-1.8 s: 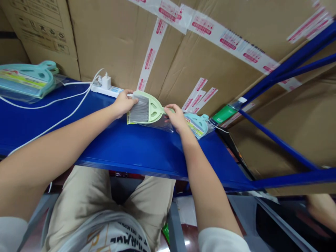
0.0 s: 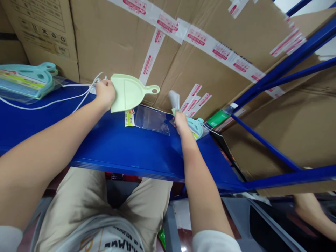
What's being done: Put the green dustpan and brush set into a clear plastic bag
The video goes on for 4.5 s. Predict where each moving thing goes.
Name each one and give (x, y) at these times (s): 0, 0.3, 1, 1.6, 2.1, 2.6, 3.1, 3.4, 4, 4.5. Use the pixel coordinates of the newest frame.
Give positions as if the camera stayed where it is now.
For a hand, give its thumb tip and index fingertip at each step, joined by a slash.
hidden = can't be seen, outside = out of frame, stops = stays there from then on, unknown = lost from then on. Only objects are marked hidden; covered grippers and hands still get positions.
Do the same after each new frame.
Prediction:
light green dustpan: (129, 92) (130, 96) (135, 106) (134, 121) (132, 124) (133, 124) (132, 124) (131, 127) stops
green brush with gray bristles: (175, 105) (162, 115) (161, 124) (158, 117) (161, 120) (161, 119) (165, 116) (159, 106) (142, 116) (141, 113)
left hand: (110, 84)/(114, 87) (113, 85)/(116, 89) (122, 93)/(127, 96) (129, 109)/(124, 101) (132, 117)/(123, 110) (129, 112)/(123, 109) (131, 113)/(125, 110) (134, 95)/(138, 102) (136, 110)/(140, 107) (133, 107)/(138, 105)
right hand: (172, 110)/(171, 114) (163, 120)/(166, 119) (164, 117)/(164, 119) (148, 121)/(150, 127) (163, 125)/(163, 123) (163, 124)/(166, 121) (167, 119)/(169, 116) (163, 113)/(163, 110) (154, 120)/(151, 116) (152, 121)/(153, 119)

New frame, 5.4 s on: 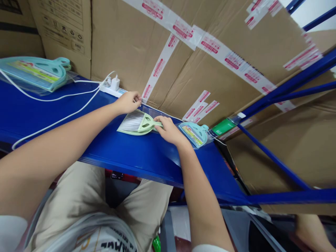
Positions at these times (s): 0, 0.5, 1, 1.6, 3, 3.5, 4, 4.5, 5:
light green dustpan: (138, 125) (139, 129) (140, 130) (141, 130) (152, 106) stops
green brush with gray bristles: (141, 124) (143, 128) (144, 128) (145, 129) (152, 109) (154, 110) stops
left hand: (140, 105)/(141, 104) (147, 126)/(147, 128) (147, 126)/(148, 128) (148, 127)/(149, 130) (147, 99)/(148, 105) (147, 100)/(149, 105) (149, 106)/(150, 105) (149, 103)/(152, 102) (151, 103)/(154, 101)
right hand: (154, 128)/(151, 124) (155, 124)/(155, 128) (153, 125)/(155, 129) (150, 128)/(158, 133) (162, 115)/(165, 118) (167, 121)/(168, 115) (166, 125)/(167, 118) (168, 125)/(166, 120) (168, 126)/(165, 127)

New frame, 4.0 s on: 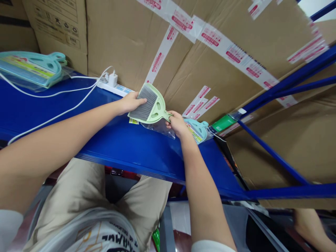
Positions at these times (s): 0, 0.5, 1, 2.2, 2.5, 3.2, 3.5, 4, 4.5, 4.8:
light green dustpan: (151, 105) (152, 103) (152, 103) (154, 105) (153, 105) (153, 104) (153, 105) (145, 95) (132, 97) (137, 99)
green brush with gray bristles: (152, 108) (152, 107) (154, 107) (156, 109) (155, 109) (154, 108) (154, 108) (147, 99) (133, 101) (139, 103)
left hand: (147, 101)/(148, 101) (147, 99)/(150, 98) (149, 99)/(152, 97) (150, 104)/(153, 99) (150, 104)/(153, 98) (149, 103)/(152, 97) (150, 104)/(153, 98) (143, 93)/(143, 89) (130, 95)/(126, 91) (135, 98)/(134, 95)
right hand: (165, 121)/(165, 114) (167, 121)/(164, 116) (167, 122)/(164, 123) (169, 123)/(165, 122) (168, 123)/(167, 122) (168, 122)/(167, 126) (169, 123)/(167, 125) (166, 114)/(167, 116) (168, 119)/(170, 121) (170, 117)/(168, 115)

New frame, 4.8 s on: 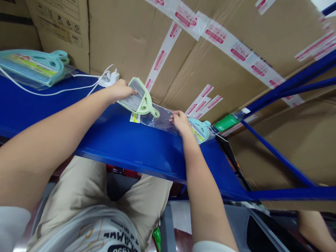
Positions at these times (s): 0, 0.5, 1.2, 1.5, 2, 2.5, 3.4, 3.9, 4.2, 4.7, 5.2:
light green dustpan: (139, 98) (147, 93) (151, 97) (151, 97) (149, 94) (148, 98) (155, 94) (160, 94) (160, 99) (165, 114) (163, 111)
green brush with gray bristles: (140, 102) (149, 97) (152, 100) (152, 100) (150, 97) (149, 101) (158, 97) (162, 98) (162, 101) (167, 114) (166, 112)
clear plastic bag: (159, 120) (165, 108) (167, 102) (166, 101) (165, 99) (162, 104) (162, 97) (156, 92) (155, 97) (160, 113) (158, 111)
left hand: (136, 97)/(136, 93) (143, 88)/(144, 86) (145, 91)/(143, 90) (145, 90)/(140, 90) (142, 87)/(137, 87) (143, 89)/(138, 90) (141, 83)/(143, 87) (138, 84)/(140, 85) (138, 84)/(137, 83) (137, 87)/(139, 82) (149, 97)/(146, 101)
right hand: (172, 116)/(170, 114) (180, 105)/(176, 103) (180, 103)/(174, 101) (180, 104)/(179, 99) (175, 102)/(174, 108) (166, 105)/(167, 114) (174, 106)/(175, 109) (178, 105)/(179, 108) (180, 105)/(181, 109) (185, 110)/(185, 110) (185, 108)/(184, 109)

